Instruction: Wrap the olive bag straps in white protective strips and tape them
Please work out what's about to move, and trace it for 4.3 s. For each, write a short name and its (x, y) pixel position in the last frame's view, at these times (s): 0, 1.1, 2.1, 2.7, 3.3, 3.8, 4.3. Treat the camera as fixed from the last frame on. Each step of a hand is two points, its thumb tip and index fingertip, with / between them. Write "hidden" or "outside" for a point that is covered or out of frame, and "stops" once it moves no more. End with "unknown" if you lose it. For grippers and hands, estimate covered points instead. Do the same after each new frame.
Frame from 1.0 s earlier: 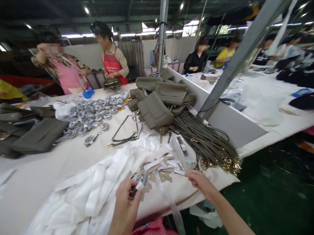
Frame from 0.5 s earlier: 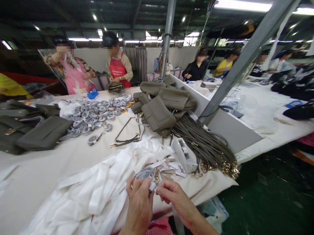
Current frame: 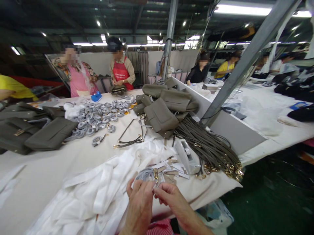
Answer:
coiled strap in white wrapping: (147, 178) (149, 185) (144, 187) (140, 186) (141, 193) (142, 187) (144, 184)
left hand: (150, 190)/(155, 184) (148, 191)/(148, 190) (142, 196)/(147, 191) (143, 205)/(148, 197) (131, 186)/(134, 184) (137, 195)/(139, 190) (141, 204)/(150, 195)
right hand: (152, 187)/(157, 199) (153, 197)/(151, 200) (154, 197)/(154, 203) (150, 197)/(144, 204) (150, 202)/(140, 204) (154, 202)/(143, 199) (153, 198)/(153, 212)

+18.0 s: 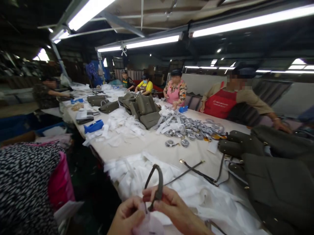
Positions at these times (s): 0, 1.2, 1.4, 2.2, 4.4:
olive strap with gold clasps: (159, 178) (206, 173) (204, 174) (189, 179) (193, 157)
white protective sleeve strip: (146, 223) (170, 217) (173, 221) (174, 220) hidden
left hand: (144, 214)/(141, 218) (173, 210)/(168, 214) (176, 212)/(176, 212) (178, 206)/(176, 204) unknown
right hand: (154, 208)/(149, 202) (202, 177)/(198, 177) (199, 175)/(196, 177) (180, 191)/(176, 193) (202, 135)/(190, 136)

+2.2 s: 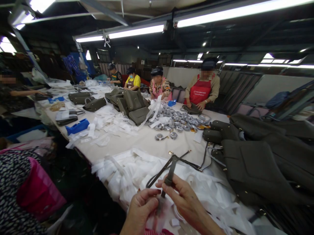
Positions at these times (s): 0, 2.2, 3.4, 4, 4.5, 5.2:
olive strap with gold clasps: (171, 171) (169, 151) (167, 154) (165, 158) (141, 166) (112, 205)
white protective sleeve strip: (157, 212) hidden (160, 190) (138, 211) (121, 233) hidden
right hand: (162, 184)/(159, 185) (175, 128)/(168, 129) (154, 170)/(150, 171) (178, 108)/(165, 117) (123, 180)/(117, 170) (112, 198)/(107, 188)

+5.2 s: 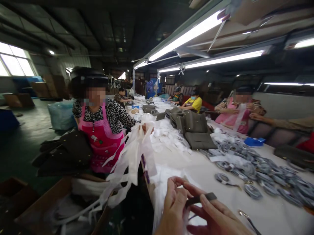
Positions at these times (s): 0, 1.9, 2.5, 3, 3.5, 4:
olive strap with gold clasps: (197, 200) (240, 190) (209, 227) (190, 203) (201, 211) (205, 201)
white protective sleeve strip: hidden (202, 214) outside (175, 208) (188, 213) (187, 211)
left hand: (184, 187)/(186, 187) outside/(221, 228) (185, 208)/(211, 221) (171, 185)/(180, 189) (178, 183)/(181, 185) (195, 209)/(197, 226)
right hand: (198, 194)/(184, 184) (305, 154)/(274, 152) unknown

